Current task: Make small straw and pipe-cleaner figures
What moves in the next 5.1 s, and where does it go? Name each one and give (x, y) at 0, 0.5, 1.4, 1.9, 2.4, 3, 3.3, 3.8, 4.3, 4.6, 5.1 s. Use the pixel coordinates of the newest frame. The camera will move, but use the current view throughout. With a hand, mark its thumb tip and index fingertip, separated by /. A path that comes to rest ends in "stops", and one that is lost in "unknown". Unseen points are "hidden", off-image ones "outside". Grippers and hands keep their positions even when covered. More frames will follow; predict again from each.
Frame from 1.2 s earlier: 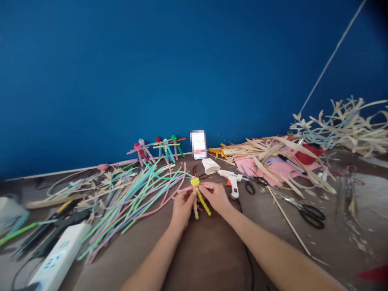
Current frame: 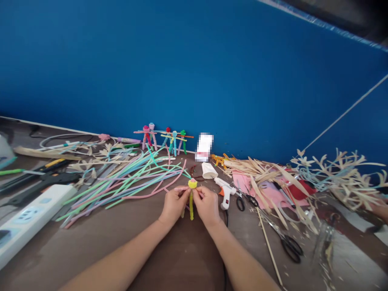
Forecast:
yellow pipe-cleaner figure with pink arms: (192, 193) (195, 186) (197, 187) (197, 185) (195, 184) (205, 180) (205, 182) (199, 178) (199, 178) (200, 178) (202, 182)
left hand: (192, 190)/(194, 189) (196, 198)/(197, 190) (196, 194)/(196, 200) (196, 192)/(198, 199) (193, 190)/(195, 200) (197, 197)/(198, 187) (197, 197)/(201, 193) (197, 194)/(198, 201) (199, 199)/(201, 203) (200, 200)/(199, 204) (201, 202)/(203, 206)
right hand: (196, 190)/(193, 194) (199, 187)/(194, 186) (195, 190)/(187, 187) (195, 188)/(191, 188) (194, 189)/(190, 185) (202, 184)/(201, 180) (200, 185)/(202, 185) (197, 188)/(195, 188) unknown

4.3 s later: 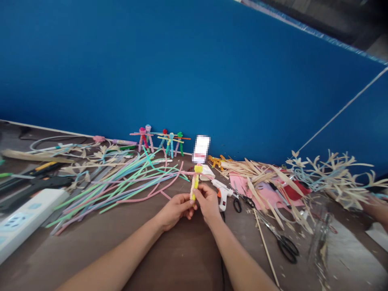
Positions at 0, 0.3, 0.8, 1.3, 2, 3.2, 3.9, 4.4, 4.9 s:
yellow pipe-cleaner figure with pink arms: (196, 180) (196, 180) (199, 184) (201, 187) (202, 191) (197, 189) (138, 134) (138, 136) (137, 138)
left hand: (196, 201)/(197, 206) (197, 202)/(196, 207) (198, 204)/(200, 209) (199, 206)/(202, 211) (200, 211)/(203, 216) (190, 201)/(191, 200) (141, 141)/(140, 143) unknown

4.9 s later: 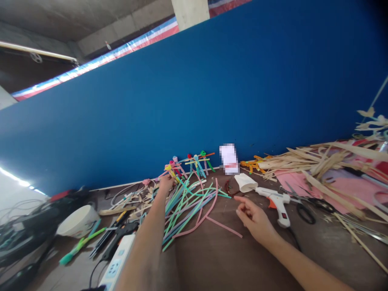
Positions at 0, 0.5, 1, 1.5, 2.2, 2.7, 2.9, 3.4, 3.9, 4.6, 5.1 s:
long pink pipe cleaner: (207, 214) (207, 214) (207, 214) (207, 214) (201, 208) (154, 172) (140, 156) (183, 179) (235, 216) (217, 223) (228, 231)
long pink pipe cleaner: (202, 202) (202, 202) (202, 202) (202, 202) (198, 202) (158, 174) (154, 162) (175, 137) (265, 202) (247, 213) (245, 220)
short pink pipe-cleaner piece: (224, 226) (224, 226) (224, 226) (224, 226) (224, 219) (220, 217) (218, 216) (204, 227) stops
right hand: (238, 210)/(234, 199) (237, 211)/(233, 201) (238, 212)/(233, 202) (235, 218)/(233, 219) (245, 228)/(240, 228) (245, 228)/(240, 229) (245, 228)/(240, 229) (233, 224)/(227, 211) (265, 184)/(259, 193) (240, 208)/(238, 207) (235, 212)/(238, 218)

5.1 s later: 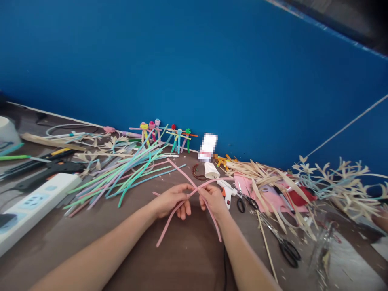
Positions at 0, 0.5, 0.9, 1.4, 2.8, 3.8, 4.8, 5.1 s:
long pink pipe cleaner: (185, 200) (204, 188) (188, 205) (186, 196) (183, 196) (185, 200) stops
long pink pipe cleaner: (202, 196) (211, 190) (199, 199) (197, 199) (194, 198) (195, 204) (194, 205) (192, 211)
left hand: (191, 196)/(197, 192) (192, 204)/(199, 200) (195, 197)/(196, 189) (193, 192)/(191, 193) (190, 189)/(188, 192) (193, 195)/(192, 197) (189, 194)/(188, 196) (190, 199)/(188, 200)
right hand: (198, 187)/(198, 193) (208, 182)/(210, 189) (194, 191)/(194, 196) (193, 191)/(191, 197) (191, 193)/(192, 197) (192, 193)/(191, 194) (189, 199)/(188, 192) (188, 204)/(188, 197)

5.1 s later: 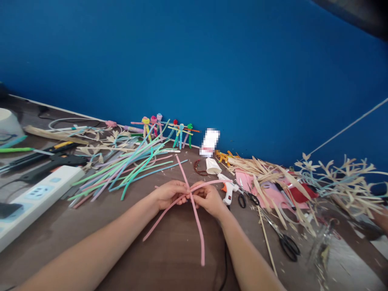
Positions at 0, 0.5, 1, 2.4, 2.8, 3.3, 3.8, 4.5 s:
long pink pipe cleaner: (185, 193) (184, 196) (189, 195) (200, 186) (200, 188) (193, 188) (191, 189) (190, 186)
long pink pipe cleaner: (194, 205) (192, 207) (190, 187) (191, 183) (195, 193) (198, 194) (194, 193) (195, 191)
left hand: (192, 193)/(190, 194) (192, 196)/(192, 196) (195, 193)/(192, 195) (197, 188)/(196, 190) (193, 194)/(197, 194) (196, 188)/(197, 188) (195, 188)/(192, 192) (195, 187)/(195, 187)
right hand: (190, 198)/(190, 191) (191, 197)/(190, 195) (194, 193)/(194, 194) (200, 188)/(197, 190) (196, 190)/(198, 196) (195, 186)/(197, 193) (193, 190)/(191, 193) (192, 189)/(194, 194)

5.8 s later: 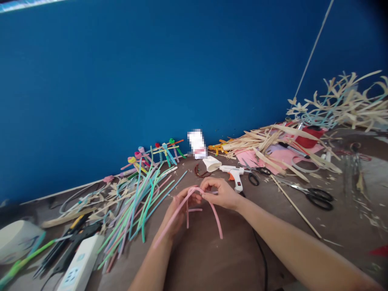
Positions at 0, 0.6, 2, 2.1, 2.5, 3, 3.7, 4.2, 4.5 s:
long pink pipe cleaner: (188, 195) (193, 201) (190, 204) (189, 201) (178, 198) (180, 199) (182, 204) (187, 193) (185, 192)
long pink pipe cleaner: (202, 192) (200, 196) (194, 200) (194, 198) (181, 194) (184, 196) (186, 206) (191, 192) (189, 192)
left hand: (179, 195)/(198, 188) (209, 217)/(191, 180) (206, 209)/(202, 189) (205, 206)/(203, 196) (185, 189)/(189, 194) (190, 194)/(193, 197) (191, 197)/(187, 209) (192, 194)/(197, 188) (191, 193)/(196, 196)
right hand: (203, 195)/(202, 196) (198, 199)/(197, 200) (197, 205)/(197, 206) (197, 205)/(197, 201) (197, 197)/(197, 192) (191, 216)/(192, 213) (191, 219)/(198, 231) (190, 205)/(194, 213) (190, 208)/(192, 217)

